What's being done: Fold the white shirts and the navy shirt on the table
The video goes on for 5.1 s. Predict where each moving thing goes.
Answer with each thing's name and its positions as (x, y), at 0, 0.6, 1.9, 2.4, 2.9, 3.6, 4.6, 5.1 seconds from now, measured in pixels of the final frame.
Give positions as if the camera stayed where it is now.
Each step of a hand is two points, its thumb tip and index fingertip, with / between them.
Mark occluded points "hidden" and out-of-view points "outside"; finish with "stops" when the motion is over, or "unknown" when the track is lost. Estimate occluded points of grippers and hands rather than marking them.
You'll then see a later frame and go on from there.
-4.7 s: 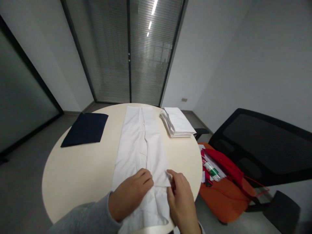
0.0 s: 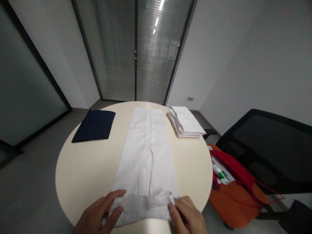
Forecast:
white shirt: (147, 161) (148, 157) (146, 162) (147, 158) (145, 138) (143, 132) (143, 129) (143, 129)
left hand: (120, 201)/(124, 190) (127, 186)/(129, 175) unknown
right hand: (170, 207)/(168, 211) (167, 206)/(157, 196) (178, 232)/(164, 219) (178, 188)/(174, 189) (161, 121)/(159, 122) (154, 115)/(154, 115) (152, 115)/(152, 113) (152, 114)/(151, 115)

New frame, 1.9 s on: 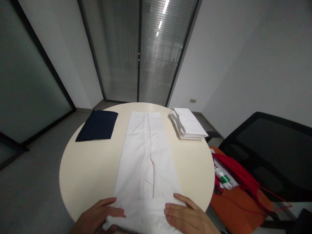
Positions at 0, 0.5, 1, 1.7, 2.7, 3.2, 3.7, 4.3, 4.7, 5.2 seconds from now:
white shirt: (147, 162) (148, 160) (146, 139) (144, 131) (144, 128) (144, 127) (144, 127) (145, 126) (142, 125) (141, 126)
right hand: (178, 233)/(164, 220) (178, 189)/(175, 190) (162, 122)/(161, 123) (155, 116)/(155, 116) (153, 115)/(153, 114) (154, 115)/(153, 115) unknown

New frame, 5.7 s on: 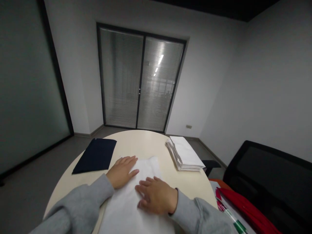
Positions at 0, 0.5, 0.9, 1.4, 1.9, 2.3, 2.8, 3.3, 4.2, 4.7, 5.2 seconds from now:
white shirt: (136, 194) (138, 191) (137, 194) (140, 194) (142, 185) (139, 177) (138, 172) (141, 173) (139, 178) (139, 182) (139, 181)
left hand: (136, 173)/(137, 164) (132, 163)/(133, 160) (131, 160)/(127, 163) (130, 162)/(127, 162) (133, 163)/(136, 158) (133, 159)/(133, 154) (131, 155)/(130, 152) (131, 164)/(133, 155) unknown
right hand: (136, 202)/(133, 185) (146, 164)/(146, 158) (146, 165)/(149, 163) (151, 161)/(153, 161) (154, 150)/(158, 150) (155, 158)/(155, 155) (154, 166)/(154, 155) (155, 164)/(156, 156) (155, 166)/(157, 162) (154, 169)/(153, 165) (157, 175)/(152, 168)

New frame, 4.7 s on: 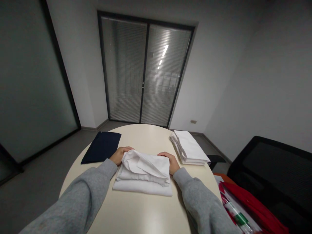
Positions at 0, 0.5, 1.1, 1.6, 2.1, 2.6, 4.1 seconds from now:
white shirt: (144, 173) (145, 171) (145, 177) (147, 177) (147, 174) (150, 180) (147, 185)
left hand: (135, 156)/(133, 156) (129, 159)/(131, 152) (131, 174)/(133, 163) (127, 186)/(130, 174) (131, 169)/(133, 167) (128, 191)/(132, 191) (119, 190)/(128, 182)
right hand: (159, 161)/(158, 158) (162, 167)/(156, 160) (158, 175)/(157, 163) (166, 166)/(164, 163) (164, 163)/(164, 162) (163, 167)/(160, 161) (173, 200)/(160, 190)

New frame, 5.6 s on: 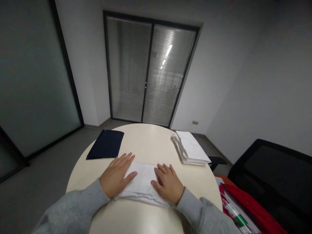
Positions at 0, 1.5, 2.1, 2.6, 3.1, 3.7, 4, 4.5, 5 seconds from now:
white shirt: (144, 184) (196, 140) (194, 142) (193, 144) stops
navy shirt: (106, 144) (106, 144) (106, 144) (107, 142) (132, 160) (139, 158) (138, 157) (138, 161) (134, 176)
left hand: (134, 176)/(135, 160) (134, 182)/(137, 166) unknown
right hand: (153, 181)/(154, 170) (198, 137)/(196, 138) (194, 136)/(195, 135) (165, 143)/(162, 136) (151, 156)/(151, 151) (152, 154)/(153, 150) (156, 158)/(156, 156) (158, 181)/(157, 177) (148, 191)/(153, 195)

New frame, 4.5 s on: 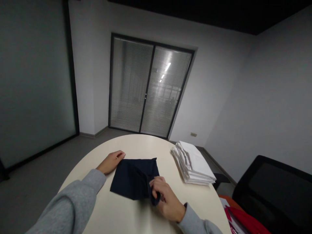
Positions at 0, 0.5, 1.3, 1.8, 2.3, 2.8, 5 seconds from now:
navy shirt: (136, 179) (131, 198) (133, 191) (137, 190) (136, 190) (138, 187) (141, 175)
left hand: (126, 154)/(125, 157) (129, 179)/(133, 165) (131, 138)/(129, 135) (130, 149)/(128, 145) (128, 142)/(133, 148) (124, 137)/(135, 146) (150, 154)/(148, 149)
right hand: (158, 205)/(157, 200) (148, 220)/(153, 226) (144, 200)/(141, 198) (156, 153)/(160, 149) (153, 161)/(154, 152) (160, 148)/(154, 154) unknown

